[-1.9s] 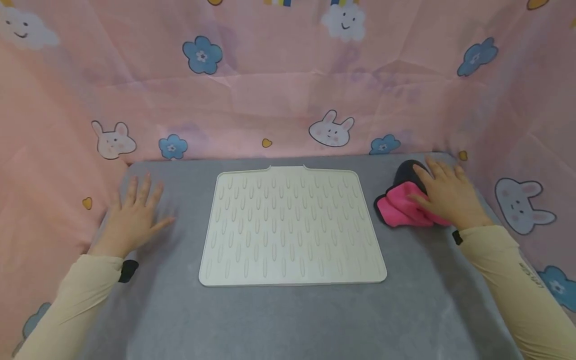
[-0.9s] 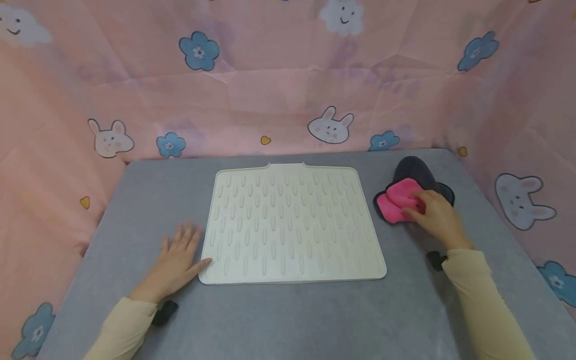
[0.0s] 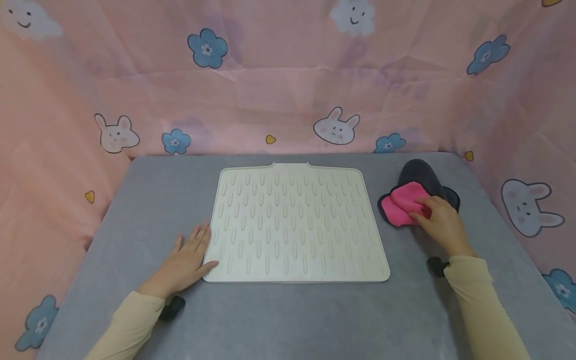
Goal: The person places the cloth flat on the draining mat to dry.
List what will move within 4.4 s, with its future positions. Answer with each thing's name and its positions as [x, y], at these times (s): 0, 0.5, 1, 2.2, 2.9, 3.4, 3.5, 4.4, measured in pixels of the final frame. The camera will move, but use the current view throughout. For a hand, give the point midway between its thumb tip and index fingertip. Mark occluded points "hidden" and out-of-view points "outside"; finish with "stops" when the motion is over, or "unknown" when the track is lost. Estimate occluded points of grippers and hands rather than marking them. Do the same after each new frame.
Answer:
pink and dark gray cloth: [415, 196] [415, 197] [415, 196] [408, 192] [402, 190] [397, 190] [396, 190] [386, 189]
right hand: [421, 208] [422, 207] [422, 207] [415, 192] [403, 191] [398, 192] [396, 192] [384, 195]

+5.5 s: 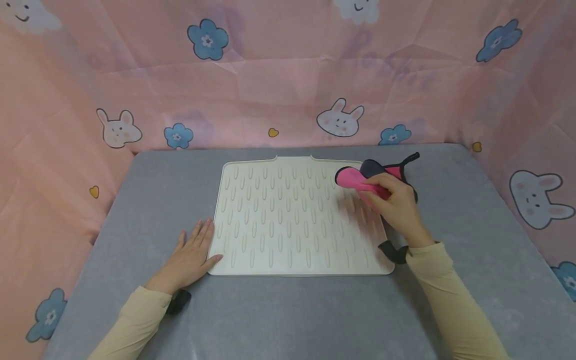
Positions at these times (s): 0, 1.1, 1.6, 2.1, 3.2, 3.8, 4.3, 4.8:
pink and dark gray cloth: [376, 181] [359, 188] [352, 191] [342, 194] [320, 203] [309, 209] [308, 211] [305, 216]
right hand: [370, 189] [338, 195] [329, 199] [317, 202] [291, 210] [277, 218] [277, 223] [278, 225]

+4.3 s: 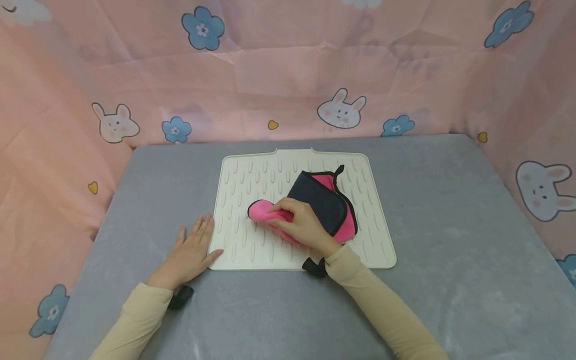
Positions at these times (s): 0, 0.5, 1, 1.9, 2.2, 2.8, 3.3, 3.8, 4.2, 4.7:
right hand: [276, 219] [278, 220] [313, 196] [352, 198] [353, 203] [350, 203] [348, 200] [346, 198] [347, 200] [351, 194]

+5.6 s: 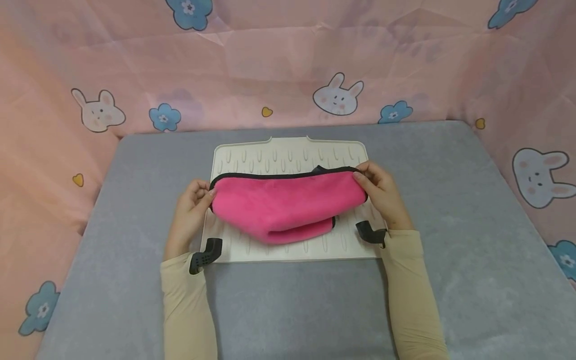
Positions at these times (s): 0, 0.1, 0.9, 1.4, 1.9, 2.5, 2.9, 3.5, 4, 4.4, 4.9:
pink and dark gray cloth: [289, 203] [288, 203] [289, 204] [285, 212] [285, 212] [283, 198] [285, 194] [283, 193] [284, 186] stops
left hand: [224, 191] [221, 191] [216, 189] [236, 193] [238, 190] [232, 170] [238, 165] [236, 173] [237, 167] [237, 163] [236, 177]
right hand: [360, 175] [360, 174] [369, 172] [351, 186] [354, 197] [346, 173] [344, 165] [347, 171] [344, 163] [349, 163] [350, 173]

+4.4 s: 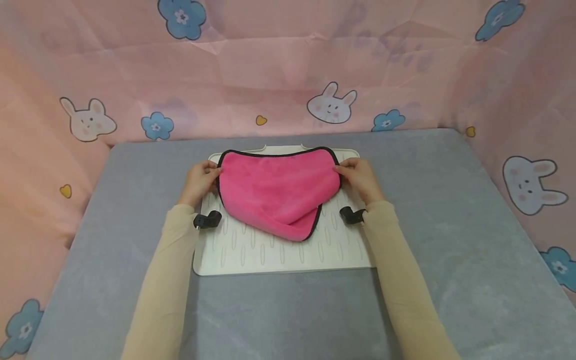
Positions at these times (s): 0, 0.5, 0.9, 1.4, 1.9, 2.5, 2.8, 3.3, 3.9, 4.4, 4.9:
left hand: [231, 171] [230, 186] [233, 203] [236, 207] [234, 205] [229, 203] [234, 211] [229, 203] [231, 215] [226, 209] [222, 204]
right hand: [343, 170] [345, 181] [344, 194] [342, 197] [345, 190] [345, 186] [345, 185] [348, 179] [341, 199] [346, 187] [350, 183]

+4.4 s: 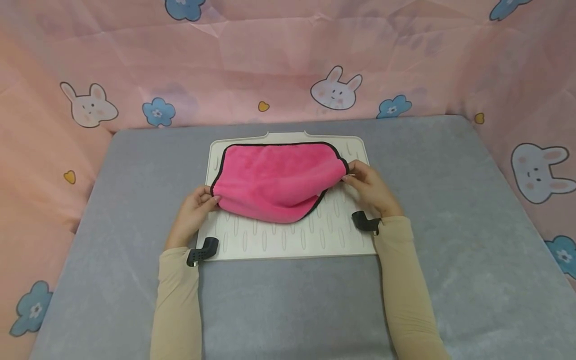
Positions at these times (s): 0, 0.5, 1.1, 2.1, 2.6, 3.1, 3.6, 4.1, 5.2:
left hand: [228, 197] [224, 192] [227, 195] [227, 196] [228, 198] [227, 204] [225, 198] [226, 199] [229, 209]
right hand: [349, 175] [353, 172] [347, 185] [349, 180] [347, 184] [351, 192] [353, 198] [350, 197] [360, 214]

